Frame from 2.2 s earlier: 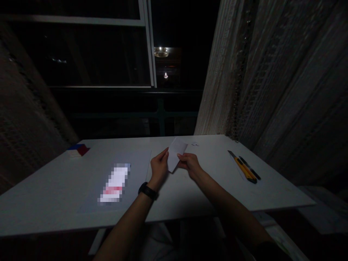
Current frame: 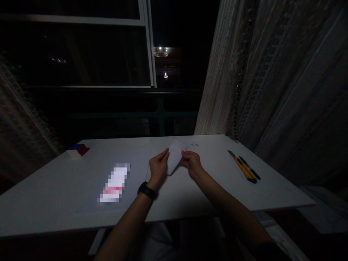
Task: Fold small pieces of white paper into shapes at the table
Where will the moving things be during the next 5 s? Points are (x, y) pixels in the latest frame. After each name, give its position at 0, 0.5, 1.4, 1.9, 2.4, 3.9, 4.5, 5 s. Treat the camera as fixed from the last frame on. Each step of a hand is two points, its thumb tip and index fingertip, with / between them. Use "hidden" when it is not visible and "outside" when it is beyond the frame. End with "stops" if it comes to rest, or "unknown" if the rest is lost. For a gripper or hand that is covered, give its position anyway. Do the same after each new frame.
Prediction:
folded white paper: (175, 157) (176, 157) (172, 156) (171, 157) (172, 157) (181, 172) (178, 169) (177, 169)
left hand: (169, 154)/(168, 149) (170, 154)/(169, 149) (167, 152)/(168, 147) (166, 152)/(168, 147) (166, 152)/(168, 148) (176, 157)/(175, 160) (172, 155)/(168, 162) (172, 155)/(168, 162)
right hand: (181, 152)/(184, 155) (181, 151)/(186, 156) (174, 156)/(178, 162) (174, 157)/(178, 162) (176, 157)/(180, 161) (182, 150)/(184, 156) (179, 151)/(181, 158) (179, 152)/(181, 158)

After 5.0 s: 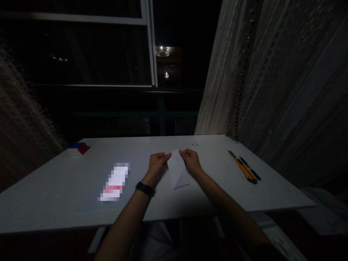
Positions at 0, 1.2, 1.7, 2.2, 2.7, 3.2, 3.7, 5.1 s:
folded white paper: (177, 169) (182, 178) (182, 184) (180, 182) (181, 175) (189, 176) (199, 172) (179, 160)
left hand: (172, 154)/(168, 161) (180, 169)/(177, 170) (181, 174)/(181, 175) (179, 172)/(178, 173) (180, 165)/(179, 169) (180, 170)/(180, 173) (176, 159)/(178, 163) (177, 159)/(174, 157)
right hand: (179, 152)/(181, 158) (185, 169)/(186, 172) (185, 173)/(184, 175) (194, 173)/(193, 176) (183, 165)/(186, 167) (191, 164)/(194, 166) (200, 160)/(204, 162) (183, 158)/(183, 159)

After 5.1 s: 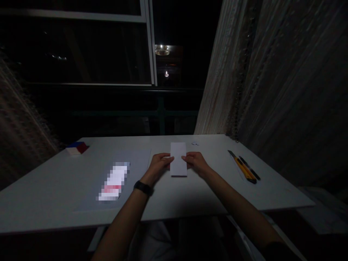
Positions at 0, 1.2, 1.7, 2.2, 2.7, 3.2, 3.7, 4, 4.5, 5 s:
left hand: (176, 158)/(173, 156) (169, 152)/(167, 150) (175, 156)/(173, 155) stops
right hand: (182, 158)/(183, 158) (182, 161)/(178, 153) (182, 158)/(181, 153) (182, 159)/(181, 153) (182, 159)/(182, 155) (182, 160)/(181, 154) (181, 160)/(182, 154) (181, 160)/(182, 155) (180, 160)/(182, 151) (184, 154)/(186, 159)

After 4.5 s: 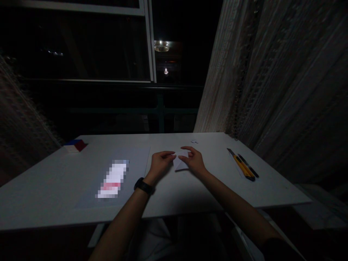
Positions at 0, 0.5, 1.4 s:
right hand: (179, 157)/(181, 149) (183, 152)/(185, 157) (183, 153)/(186, 157)

